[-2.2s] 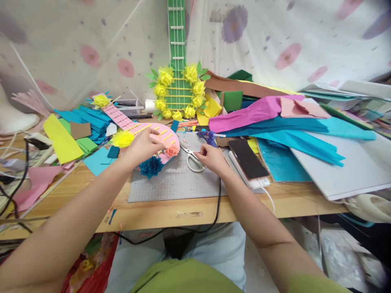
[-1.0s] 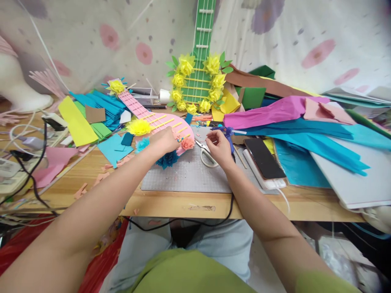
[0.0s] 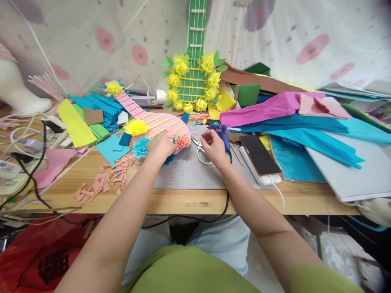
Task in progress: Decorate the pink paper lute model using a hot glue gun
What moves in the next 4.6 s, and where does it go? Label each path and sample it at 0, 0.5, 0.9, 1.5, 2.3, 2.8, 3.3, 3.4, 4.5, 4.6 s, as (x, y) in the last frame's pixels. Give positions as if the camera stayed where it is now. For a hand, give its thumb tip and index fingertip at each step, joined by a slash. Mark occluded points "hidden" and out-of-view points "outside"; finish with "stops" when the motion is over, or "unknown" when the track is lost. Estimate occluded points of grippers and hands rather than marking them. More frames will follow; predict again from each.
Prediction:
left hand: (177, 148)/(167, 137) (175, 145)/(165, 133) (175, 144)/(166, 132) (175, 143)/(169, 134) (167, 142)/(164, 130) (175, 146)/(178, 147) (175, 144)/(176, 144) (175, 144)/(175, 141) (156, 120)/(156, 121) (156, 122)/(154, 124)
right hand: (202, 139)/(203, 138) (203, 139)/(204, 138) (202, 140)/(203, 139) (201, 142)/(201, 141) (182, 149)/(184, 132) (181, 147)/(184, 130) (179, 145)/(184, 129) (179, 146)/(184, 129) (199, 134)/(199, 135) (209, 133)/(208, 137)

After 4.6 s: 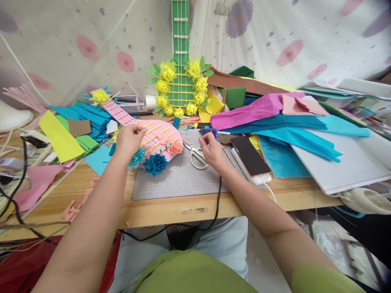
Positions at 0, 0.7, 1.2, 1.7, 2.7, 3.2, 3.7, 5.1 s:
blue hot glue gun: (211, 133) (212, 134) (212, 132) (199, 142) (202, 140) (210, 132) (215, 132) (215, 132)
left hand: (146, 131)/(145, 132) (162, 140)/(158, 138) (167, 144)/(163, 145) (172, 144)/(168, 146) (176, 145)/(172, 146) (184, 138)/(180, 140) (182, 140)/(187, 125) (187, 151)/(183, 144)
right hand: (200, 138)/(200, 142) (213, 140)/(220, 144) (208, 137)/(211, 137) (194, 149)/(197, 153) (197, 147)/(199, 151) (206, 137)/(211, 136) (204, 145)/(210, 144) (189, 140)/(193, 139)

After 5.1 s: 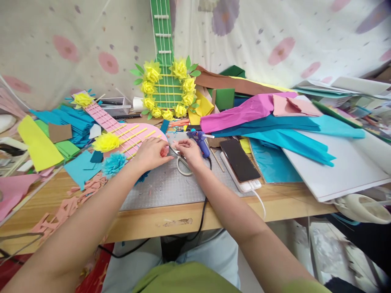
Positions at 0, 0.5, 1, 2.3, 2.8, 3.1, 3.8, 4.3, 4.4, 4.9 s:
pink paper lute with flowers: (133, 138) (135, 138) (132, 136) (131, 136) (128, 137) (126, 137) (120, 144) stops
left hand: (172, 157)/(168, 149) (162, 154)/(163, 155) (156, 162)/(160, 160) (155, 164)/(159, 161) (155, 163)/(158, 161) (154, 164)/(158, 161) (136, 144)/(136, 139) (136, 143)/(137, 141) (133, 142)/(134, 139) (138, 142)/(137, 142)
right hand: (175, 146)/(179, 144) (169, 147)/(171, 145) (165, 152)/(168, 149) (161, 157)/(166, 152) (162, 160)/(157, 154) (162, 160)/(158, 153) (195, 152)/(192, 153) (201, 152)/(205, 151) (200, 150)/(206, 147) (194, 147)/(199, 141)

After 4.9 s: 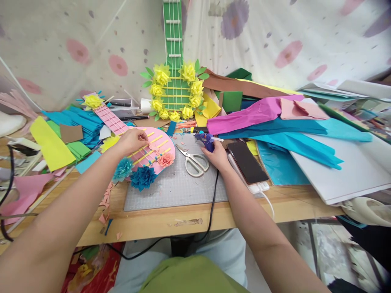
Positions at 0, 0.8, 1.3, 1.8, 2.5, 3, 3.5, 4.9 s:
left hand: (148, 143)/(147, 143) (158, 141)/(152, 136) (176, 132)/(179, 126) (160, 147)/(160, 145) (161, 145)/(160, 142) (152, 149)/(149, 141) unknown
right hand: (202, 148)/(207, 143) (203, 148)/(206, 145) (204, 148)/(207, 145) (203, 148)/(206, 145) (204, 149)/(206, 145) (204, 148)/(206, 144) (204, 148)/(207, 145) (207, 152)/(215, 149)

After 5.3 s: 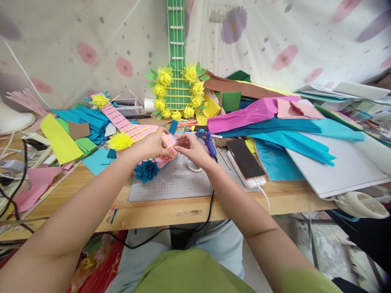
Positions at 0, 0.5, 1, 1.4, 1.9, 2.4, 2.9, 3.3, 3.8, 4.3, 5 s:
blue hot glue gun: (208, 141) (208, 141) (208, 141) (204, 137) (197, 138) (188, 146) (187, 146) (188, 146) (192, 143) (204, 137) (205, 141)
left hand: (173, 155)/(170, 135) (176, 146)/(170, 141) (167, 145)/(165, 146) (163, 147)/(162, 147) (160, 148)/(160, 148) (161, 148)/(160, 148) (160, 148)/(160, 149) (161, 149)/(160, 150) (165, 150)/(165, 150) (153, 143)/(151, 143) (154, 148)/(148, 144)
right hand: (174, 148)/(178, 143) (174, 141)/(182, 140) (189, 146)/(195, 146) (201, 143)/(205, 142) (195, 141)/(194, 147) (183, 151)/(188, 156) (182, 152)/(188, 156) (182, 151)/(189, 157) (187, 147)/(192, 152) (199, 140)/(205, 141) (163, 160)/(165, 151)

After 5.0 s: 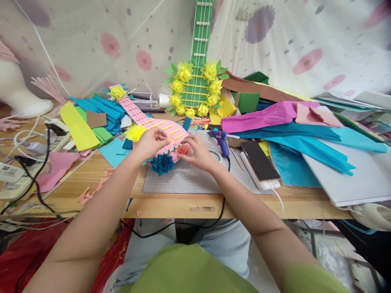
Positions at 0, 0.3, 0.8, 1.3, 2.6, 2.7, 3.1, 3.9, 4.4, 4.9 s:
left hand: (173, 141)/(166, 137) (171, 143)/(164, 140) (176, 149)/(171, 142) (178, 150)/(172, 144) (177, 145)/(177, 141) (177, 145)/(177, 139) (177, 145)/(178, 135) (180, 145)/(178, 135) (183, 139)/(180, 138) (181, 137)/(179, 137)
right hand: (180, 154)/(181, 145) (178, 151)/(177, 149) (182, 151)/(182, 152) (182, 152)/(184, 152) (181, 154)/(179, 155) (182, 154)/(179, 155) (182, 154)/(180, 154) (182, 154)/(179, 154) (182, 154)/(180, 154) (182, 153)/(179, 149)

